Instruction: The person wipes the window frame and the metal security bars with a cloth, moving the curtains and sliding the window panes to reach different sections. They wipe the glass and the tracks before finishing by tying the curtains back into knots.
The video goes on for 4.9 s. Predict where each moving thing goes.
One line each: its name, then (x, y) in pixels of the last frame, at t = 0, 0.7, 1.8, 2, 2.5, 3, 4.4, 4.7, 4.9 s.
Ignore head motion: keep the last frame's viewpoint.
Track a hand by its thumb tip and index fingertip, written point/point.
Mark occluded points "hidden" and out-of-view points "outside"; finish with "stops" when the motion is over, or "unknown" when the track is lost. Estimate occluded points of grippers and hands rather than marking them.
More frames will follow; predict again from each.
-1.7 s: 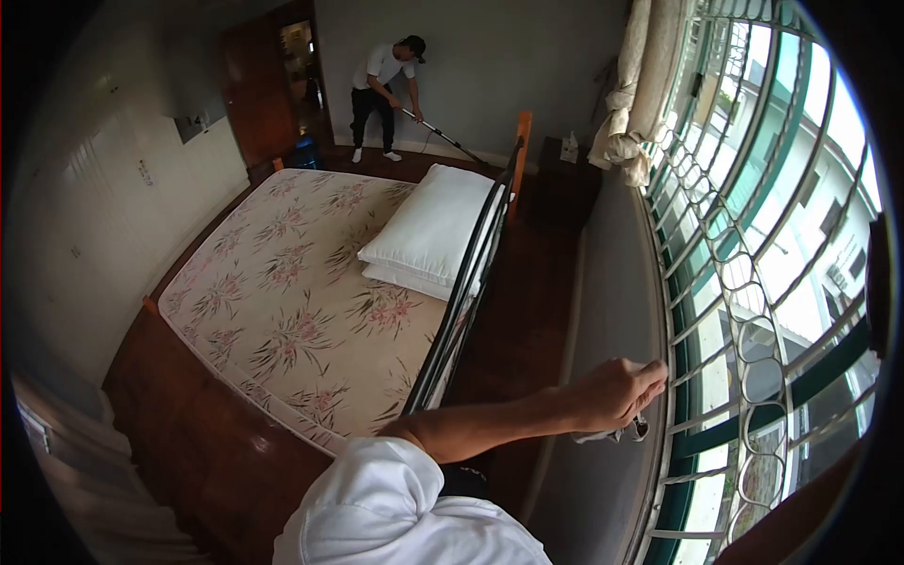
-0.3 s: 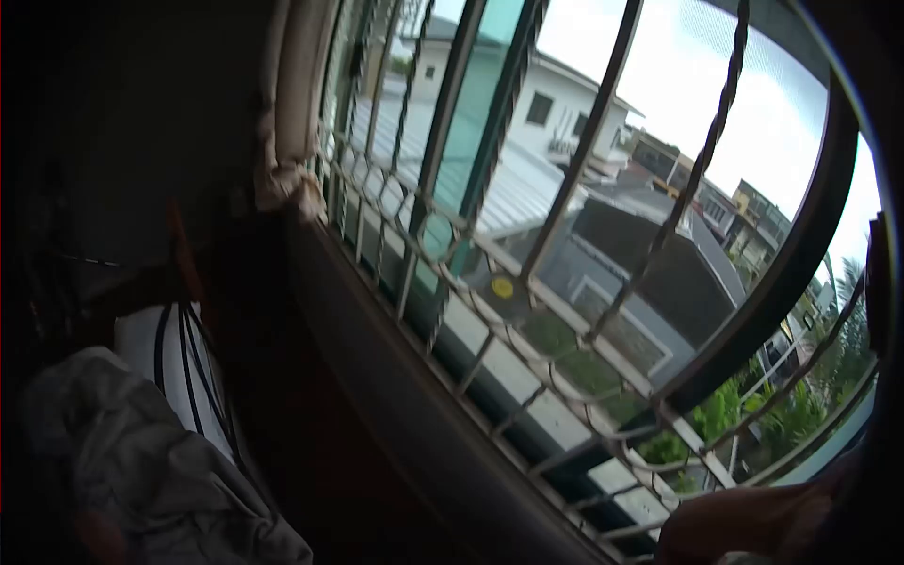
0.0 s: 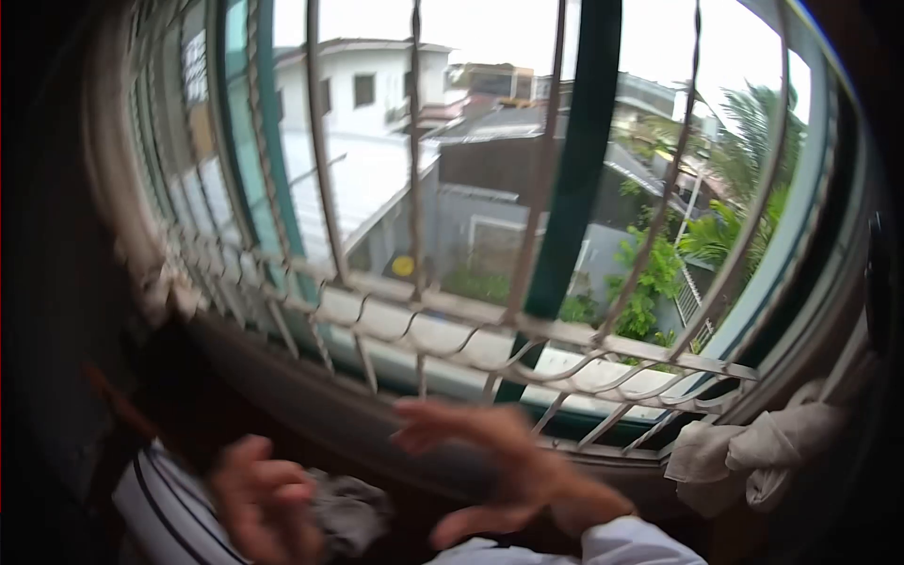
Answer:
grey cleaning cloth: (343, 511) (730, 437) (733, 426) (754, 438) (747, 427) (757, 416) hidden hidden (738, 398)
green-framed sliding window pane: (424, 184) (419, 78) (543, 173) (559, 183) (681, 216) (744, 211) hidden hidden (787, 280)
left hand: (288, 500)/(241, 438) (653, 154)/(576, 126) (721, 304)/(665, 256) (737, 291)/(672, 248) (732, 307)/(691, 264) (768, 311)/(766, 257) unknown
right hand: (449, 547)/(422, 397) (712, 454)/(746, 399) (733, 432)/(752, 396) (759, 436)/(764, 418) (754, 438)/(753, 400) (758, 426)/(761, 385) unknown

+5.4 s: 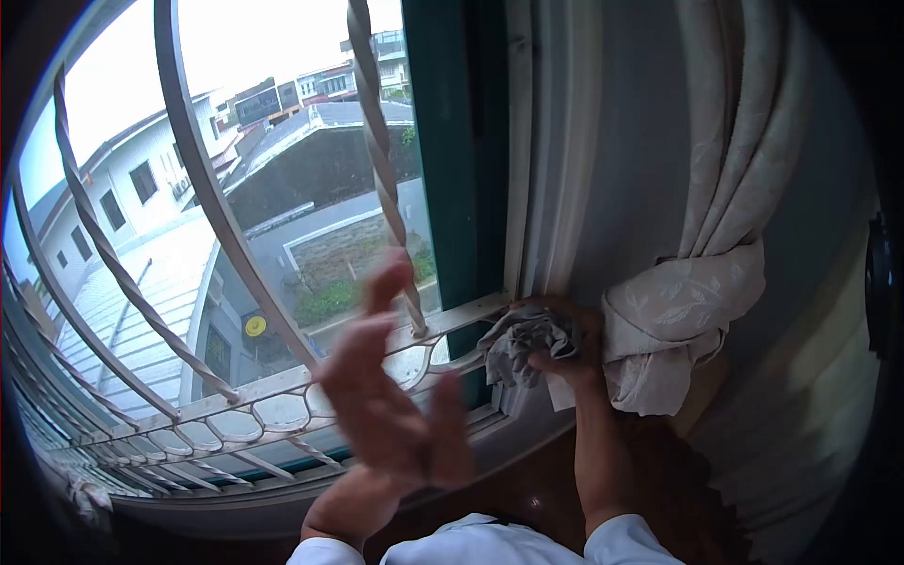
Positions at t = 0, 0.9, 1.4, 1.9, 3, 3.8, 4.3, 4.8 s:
grey cleaning cloth: (528, 343) (568, 329) (471, 462) (275, 540) (143, 558) (129, 533) (136, 530) (142, 532)
green-framed sliding window pane: (240, 212) (329, 279) (64, 415) stops
left hand: (460, 359)/(383, 283) (511, 297)/(462, 237) (402, 443)/(357, 400) (247, 556)/(248, 554) (139, 543)/(136, 539) unknown
right hand: (527, 358)/(520, 299) (556, 350)/(557, 288) (482, 447)/(472, 424) (266, 505)/(268, 519) (143, 539)/(148, 548) (126, 527)/(129, 522) (129, 510)/(133, 514) (141, 520)/(141, 518)

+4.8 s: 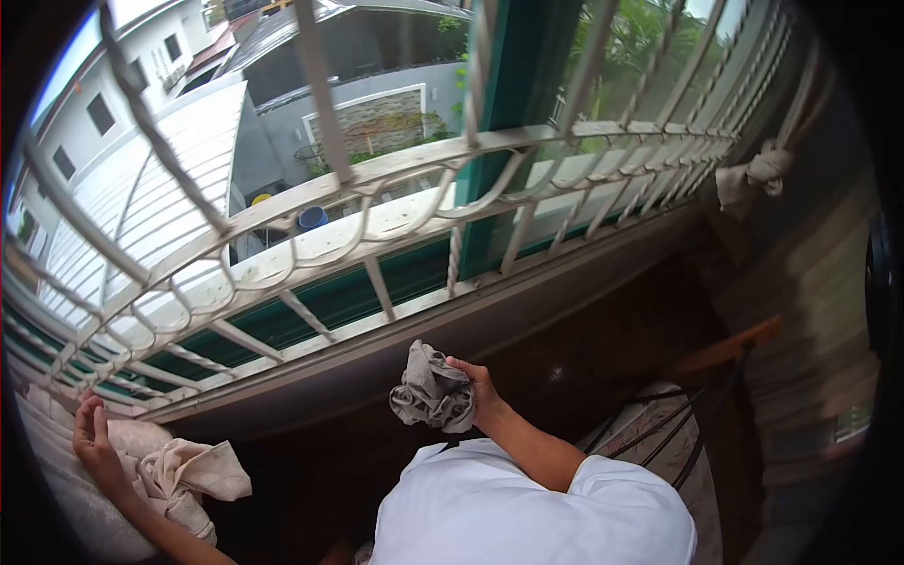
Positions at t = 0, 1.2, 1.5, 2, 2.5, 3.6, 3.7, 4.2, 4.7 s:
grey cleaning cloth: (432, 388) (464, 340) (420, 372) (337, 385) (336, 392) (408, 344) (407, 335) (396, 287) (399, 288)
knotted cream curtain: (99, 487) (123, 436) (99, 386) (100, 366) stops
left hand: (92, 404)/(95, 394) (174, 324)/(171, 329) (186, 347)/(186, 353) (279, 395)/(279, 381) (316, 378)/(318, 376) (381, 350)/(376, 339) (383, 346)/(382, 329) (362, 360)/(358, 361) (317, 354)/(315, 356)
right hand: (449, 353)/(423, 360) (462, 315)/(454, 302) (438, 335)/(428, 336) (340, 381)/(349, 362) (359, 387)/(355, 362) (417, 345)/(407, 313) (419, 326)/(409, 302) (419, 247)/(435, 239) (426, 240)/(429, 249)

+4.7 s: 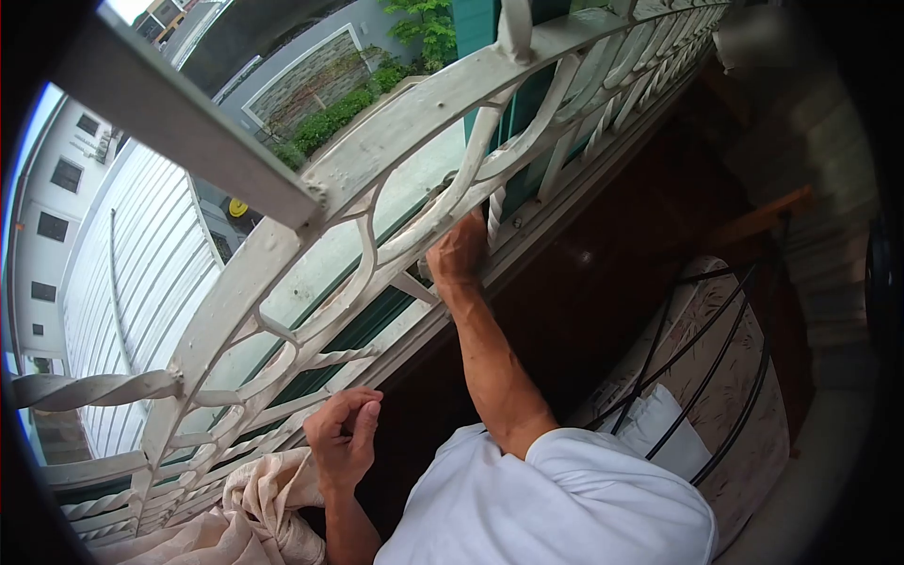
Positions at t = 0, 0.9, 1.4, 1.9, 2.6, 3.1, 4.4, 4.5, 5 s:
grey cleaning cloth: (428, 263) (402, 378) (379, 326) (354, 319) (363, 317) (329, 374) (298, 449) (277, 448) (274, 422)
knotted cream curtain: (198, 544) outside outside (156, 548) (157, 548) (162, 563) (171, 563) (166, 546) (153, 544)
left hand: (376, 397)/(375, 399) (248, 460)/(250, 452) (257, 481)/(261, 481) (233, 496)/(237, 496) (238, 504)/(240, 503) (244, 530)/(245, 527) (221, 454)/(231, 446) (220, 424)/(222, 410) (245, 387)/(253, 381)
right hand: (439, 196)/(445, 204) (403, 357)/(406, 336) (379, 246)/(389, 229) (367, 261)/(379, 237) (371, 278)/(372, 273) (329, 329)/(342, 301) (306, 449)/(296, 436) (273, 438)/(263, 421) (260, 388)/(260, 376)

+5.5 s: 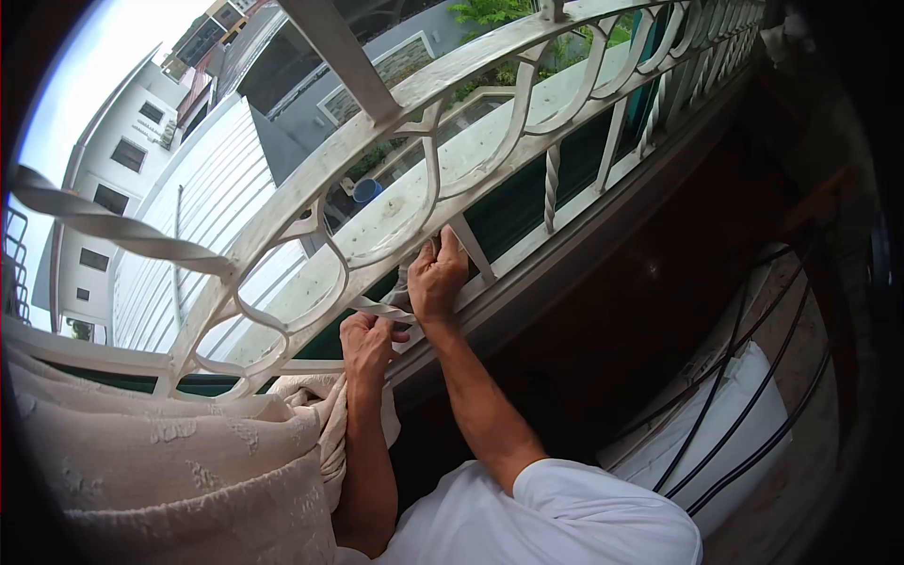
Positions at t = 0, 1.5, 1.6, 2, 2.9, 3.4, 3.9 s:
grey cleaning cloth: (405, 282) hidden hidden (382, 327) (382, 327) (368, 337) (380, 313)
knotted cream curtain: (184, 473) (152, 288) (178, 250) (469, 75) outside outside outside
left hand: (388, 304)/(394, 309) (397, 345)/(399, 352) (454, 351)/(447, 356) (487, 479)/(480, 474) (609, 340)/(626, 316) (366, 363)/(344, 359) (353, 326)/(338, 328)
right hand: (434, 232)/(451, 215) (331, 401)/(340, 388) (378, 305)/(436, 318) (622, 135)/(635, 159) (411, 283)/(417, 276) (353, 324)/(357, 322) (385, 304)/(367, 294)

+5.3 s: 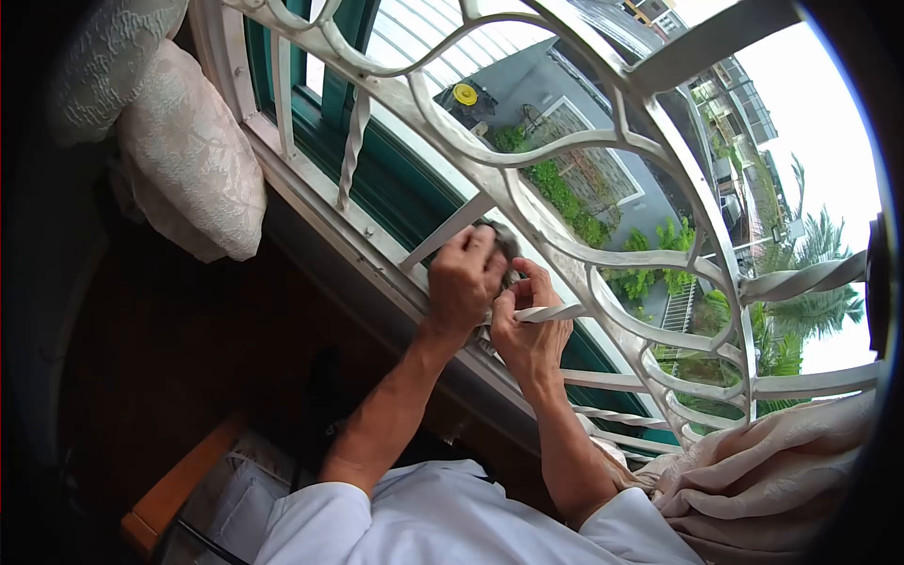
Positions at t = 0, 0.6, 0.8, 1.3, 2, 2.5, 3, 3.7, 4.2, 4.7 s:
grey cleaning cloth: (500, 261) (401, 267) (417, 202) (418, 218) (384, 243) (391, 234) (383, 215) (352, 234) (295, 158) (300, 154)
knotted cream curtain: (763, 480) (771, 488) (782, 468) (768, 461) (762, 463) (767, 443) (769, 424) (753, 468) (746, 441) (751, 440)
left hand: (499, 252)/(496, 235) (382, 255)/(367, 227) (405, 193)/(402, 165) (430, 204)/(433, 184) (437, 217)/(448, 202) (401, 173)/(401, 149) (410, 176)/(393, 145) (315, 224)/(307, 197) (368, 145)/(380, 127) (359, 130)/(356, 116)
right hand: (509, 292)/(519, 261) (441, 336)/(453, 309) (424, 274)/(463, 219) (444, 265)/(460, 217) (441, 238)/(444, 212) (461, 170)/(428, 169) (413, 167)/(399, 152) (446, 266)/(446, 240) (354, 260)/(373, 186) (337, 248)/(359, 188)

